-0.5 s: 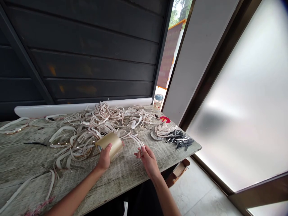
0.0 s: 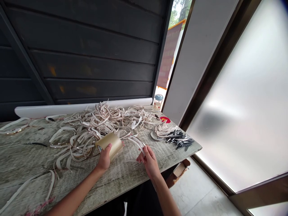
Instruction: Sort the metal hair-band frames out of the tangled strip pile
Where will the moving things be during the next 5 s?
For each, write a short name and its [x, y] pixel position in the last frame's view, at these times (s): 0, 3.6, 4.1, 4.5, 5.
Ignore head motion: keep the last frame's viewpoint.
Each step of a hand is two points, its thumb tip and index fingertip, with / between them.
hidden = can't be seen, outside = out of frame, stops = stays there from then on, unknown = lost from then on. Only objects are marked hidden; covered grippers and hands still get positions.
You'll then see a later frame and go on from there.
roll of clear packing tape: [109, 145] [108, 156] [112, 151] [114, 159] [117, 168]
bunch of curved white metallic strips: [139, 145] [131, 186] [131, 183] [130, 187] [129, 192]
left hand: [110, 142]/[112, 141] [111, 163]/[123, 153] [112, 149]/[123, 148] unknown
right hand: [145, 147]/[143, 154] [129, 195]/[124, 210] [130, 193]/[125, 206] [128, 196]/[124, 208] [126, 197]/[119, 201]

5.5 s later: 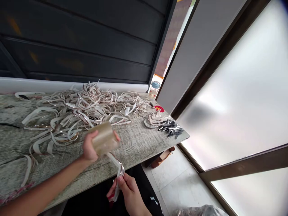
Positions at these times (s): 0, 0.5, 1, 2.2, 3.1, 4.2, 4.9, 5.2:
roll of clear packing tape: [103, 139] [96, 136] [99, 136] [106, 139] [104, 136] stops
bunch of curved white metallic strips: [120, 170] [153, 118] hidden hidden hidden hidden hidden hidden
bunch of curved white metallic strips: hidden hidden hidden hidden [132, 139] [127, 150] [134, 150] [132, 153]
left hand: [100, 134]/[114, 134] [92, 127]/[105, 127] [103, 137]/[109, 135] [112, 152]/[116, 143] [110, 144]/[115, 136] [111, 144]/[116, 136] [111, 143]/[115, 135] [112, 143]/[116, 139]
right hand: [119, 174]/[111, 189] [153, 122]/[151, 121] [125, 127]/[121, 126] [95, 101]/[94, 103] [136, 129]/[132, 131] [137, 148]/[129, 148] [139, 152]/[133, 150] [137, 154]/[133, 144]

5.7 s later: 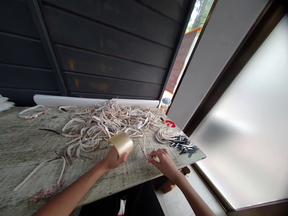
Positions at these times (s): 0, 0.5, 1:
right hand: [148, 160]/[149, 158] [153, 142]/[153, 144] [153, 155]/[151, 155]

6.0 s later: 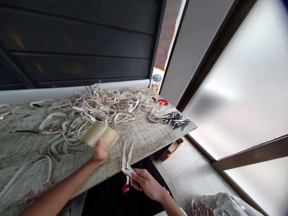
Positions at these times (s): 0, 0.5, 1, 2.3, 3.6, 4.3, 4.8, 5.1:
roll of clear packing tape: [100, 137] [114, 136] [126, 146] [116, 136] hidden [105, 130] stops
bunch of thin curved pale strips: hidden hidden hidden hidden [133, 134] [141, 139] [141, 144] [143, 146]
left hand: [102, 137]/[113, 130] [112, 131]/[125, 134] [129, 154]/[129, 157] [122, 148]/[126, 141] unknown
right hand: [131, 169]/[132, 186] [127, 170]/[130, 182] [129, 170]/[133, 184] [117, 103]/[113, 104] [136, 137]/[136, 136] [149, 139]/[146, 139] [149, 138]/[147, 142] [133, 137]/[132, 131]

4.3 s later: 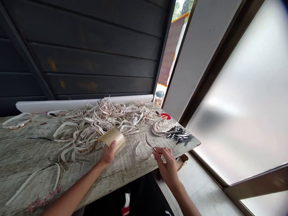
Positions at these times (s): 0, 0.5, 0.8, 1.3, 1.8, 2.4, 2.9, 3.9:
bunch of thin curved pale strips: [145, 152] [145, 158] [146, 159] [145, 154] [138, 150] [136, 155] [134, 154] [132, 154]
right hand: [153, 153]/[150, 152] [152, 151]/[151, 155] [137, 150]/[136, 143] [143, 159]/[144, 159] [139, 153]/[139, 153] [142, 153]/[140, 155] [138, 153]/[139, 154] [133, 154]/[137, 153]

